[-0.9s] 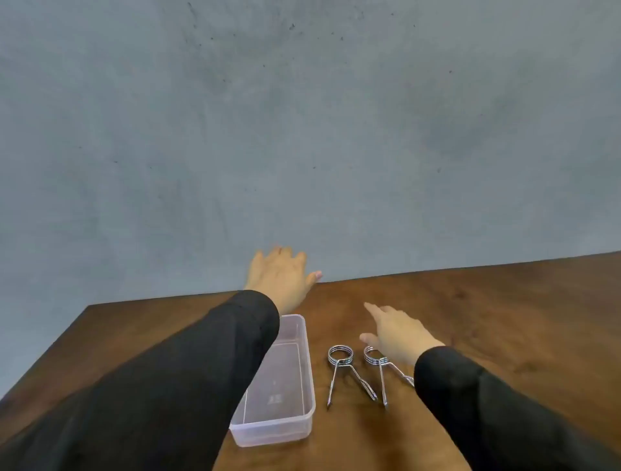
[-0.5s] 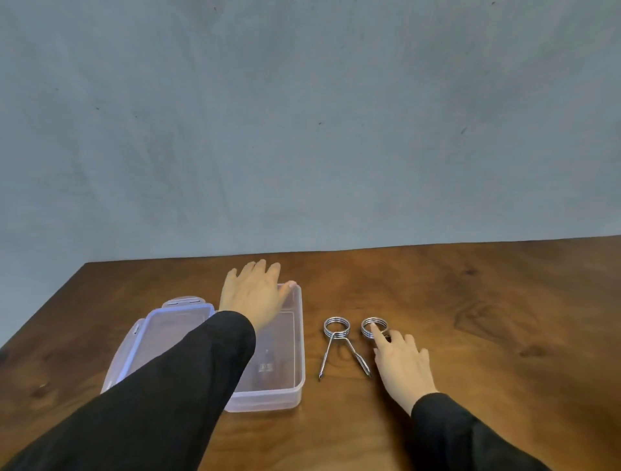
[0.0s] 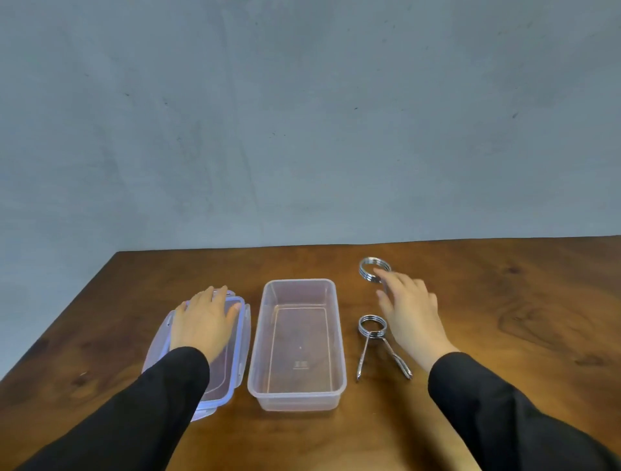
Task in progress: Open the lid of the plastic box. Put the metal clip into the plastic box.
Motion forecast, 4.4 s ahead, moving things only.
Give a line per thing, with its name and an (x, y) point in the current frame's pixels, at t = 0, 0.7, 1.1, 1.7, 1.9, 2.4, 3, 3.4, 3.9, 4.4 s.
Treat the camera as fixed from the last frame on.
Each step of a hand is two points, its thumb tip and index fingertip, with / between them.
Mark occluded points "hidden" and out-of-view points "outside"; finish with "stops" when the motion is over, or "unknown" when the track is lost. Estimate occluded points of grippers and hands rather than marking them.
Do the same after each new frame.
metal spring clip: (383, 282) (296, 325) stops
metal spring clip: (376, 341) (376, 341) (376, 341) (376, 341) (378, 341) (379, 294) (290, 313) (290, 312) (292, 311) (295, 316)
left hand: (236, 304)/(225, 290) (218, 326)/(216, 311) stops
right hand: (380, 291)/(376, 270) (283, 328)/(278, 309) (282, 334)/(282, 308) (354, 337)/(375, 309) (356, 354)/(375, 320) (364, 306)/(373, 280) (281, 321)/(278, 296) (280, 325)/(279, 299) (281, 330)/(278, 303) (281, 326)/(283, 302)

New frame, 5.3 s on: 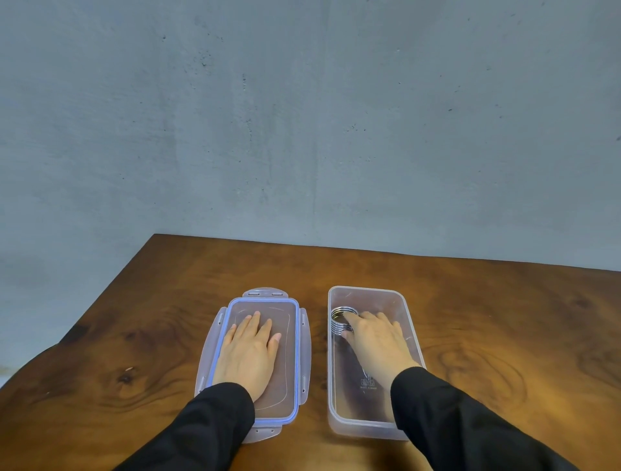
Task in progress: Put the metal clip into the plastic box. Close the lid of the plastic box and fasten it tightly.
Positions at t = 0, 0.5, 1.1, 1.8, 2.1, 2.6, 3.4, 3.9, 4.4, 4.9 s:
clear plastic lid with blue rim: (256, 359) (256, 359) (257, 354) (347, 276) (407, 320) (385, 353) (385, 353) (385, 354) (390, 356) (379, 354)
left hand: (277, 332)/(268, 315) (276, 332)/(269, 313) (321, 341)/(306, 345) (305, 231)/(312, 250) (340, 284)/(346, 308) (327, 329)/(321, 355) (335, 338)/(316, 311) (343, 355)/(352, 336) (394, 415)/(378, 350) (391, 430)/(381, 377)
right hand: (344, 330)/(345, 313) (337, 332)/(348, 301) (411, 342)/(406, 332) (436, 301)/(427, 289) (452, 305)/(440, 341) (424, 335)/(444, 368) (422, 344)/(422, 323) (422, 353)/(403, 340) (405, 305)/(405, 285) (356, 293)/(360, 283)

